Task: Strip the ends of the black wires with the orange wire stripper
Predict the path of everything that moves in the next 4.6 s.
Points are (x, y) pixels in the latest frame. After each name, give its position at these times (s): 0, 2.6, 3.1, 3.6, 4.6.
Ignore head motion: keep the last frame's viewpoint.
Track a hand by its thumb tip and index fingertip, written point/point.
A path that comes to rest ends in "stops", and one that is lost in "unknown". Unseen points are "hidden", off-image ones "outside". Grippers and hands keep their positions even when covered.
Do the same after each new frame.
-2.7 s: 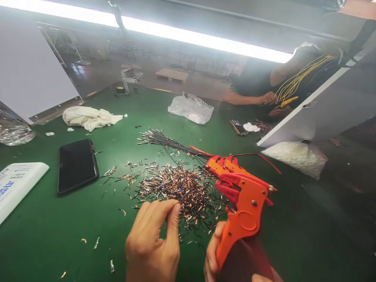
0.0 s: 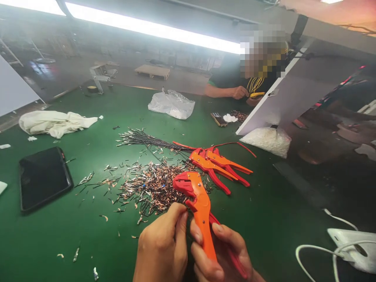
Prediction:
orange and red wire stripper: (201, 204) hidden hidden (216, 209) (193, 219)
short thin black wire: (187, 208) (168, 205) (169, 204) (173, 206) (180, 209)
left hand: (183, 217)/(188, 221) (161, 209)/(165, 210) (164, 204)/(167, 214) (155, 204)/(156, 210) (171, 212)/(179, 217)

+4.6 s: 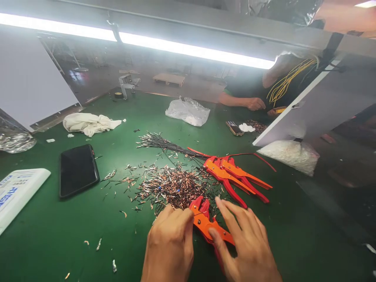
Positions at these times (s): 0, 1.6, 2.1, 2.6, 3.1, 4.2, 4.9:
orange and red wire stripper: (210, 229) (210, 229) (210, 229) (210, 229) (210, 229) (222, 187) (221, 187)
short thin black wire: (196, 215) (197, 208) (192, 208) (196, 204) (190, 208) (193, 205) (194, 208)
right hand: (213, 231)/(215, 204) (213, 197)/(202, 196) (198, 218)/(189, 206) (207, 204)/(197, 193) (213, 258)/(225, 220) (237, 227)/(201, 197) (228, 266)/(194, 212)

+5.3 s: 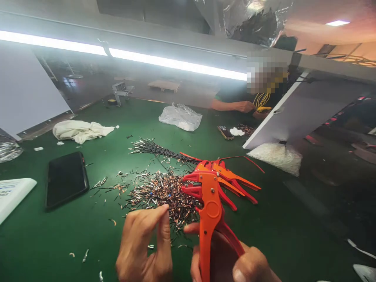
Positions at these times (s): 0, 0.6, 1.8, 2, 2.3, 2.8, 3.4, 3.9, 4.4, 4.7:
orange and red wire stripper: (211, 208) (204, 215) (205, 213) (209, 210) (207, 214) (207, 210) (203, 208) (202, 206) (208, 200) (203, 204)
short thin black wire: (180, 209) (178, 205) (187, 215) (190, 215) (191, 219) (191, 218) hidden hidden (176, 212) (179, 207)
left hand: (164, 215)/(169, 210) (172, 216)/(174, 212) (180, 224)/(186, 226) (183, 227)/(188, 234) (184, 228)/(191, 234) (188, 228)/(193, 231) (182, 224)/(189, 224) (182, 226)/(190, 227) (173, 216)/(176, 214) (172, 212)/(176, 210)
right hand: outside/(185, 231) outside/(189, 266) (241, 268)/(200, 262) (236, 240)/(205, 259) (236, 265)/(204, 268) (224, 257)/(210, 265) (214, 243)/(206, 258) (213, 241)/(205, 258) (221, 252)/(196, 240) (218, 262)/(192, 244)

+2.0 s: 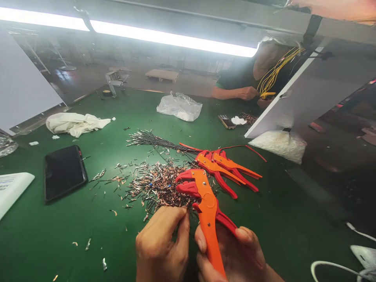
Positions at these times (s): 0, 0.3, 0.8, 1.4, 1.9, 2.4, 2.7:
orange and red wire stripper: (208, 201) (206, 205) (206, 202) (203, 200) (202, 200) (210, 193) (204, 197)
short thin black wire: (190, 205) (190, 209) (190, 208) hidden hidden (176, 202) (178, 198)
left hand: (182, 217)/(188, 224) (184, 218)/(190, 223) (188, 217)/(193, 221) (182, 214)/(189, 214) (182, 216)/(190, 216) (173, 207)/(176, 204) (171, 203)/(175, 200)
right hand: (236, 229)/(205, 248) (236, 252)/(204, 256) (224, 245)/(210, 252) (214, 231)/(206, 246) (213, 230)/(205, 246) (221, 240)/(196, 229) (217, 250)/(192, 233)

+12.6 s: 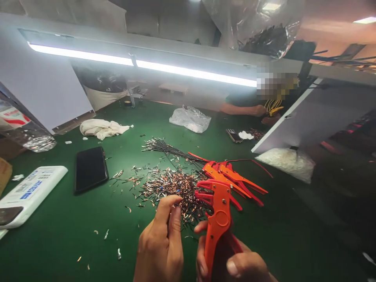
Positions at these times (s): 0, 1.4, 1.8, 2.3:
orange and red wire stripper: (221, 215) (221, 201) (211, 209) (211, 209)
short thin black wire: hidden (192, 203) (200, 212) (210, 216)
left hand: (178, 209)/(183, 205) (190, 205)/(191, 210) (195, 215)/(197, 217) (201, 221)/(203, 224)
right hand: (233, 271)/(198, 231) (224, 220)/(228, 205) (211, 219)/(219, 200) (225, 217)/(220, 218)

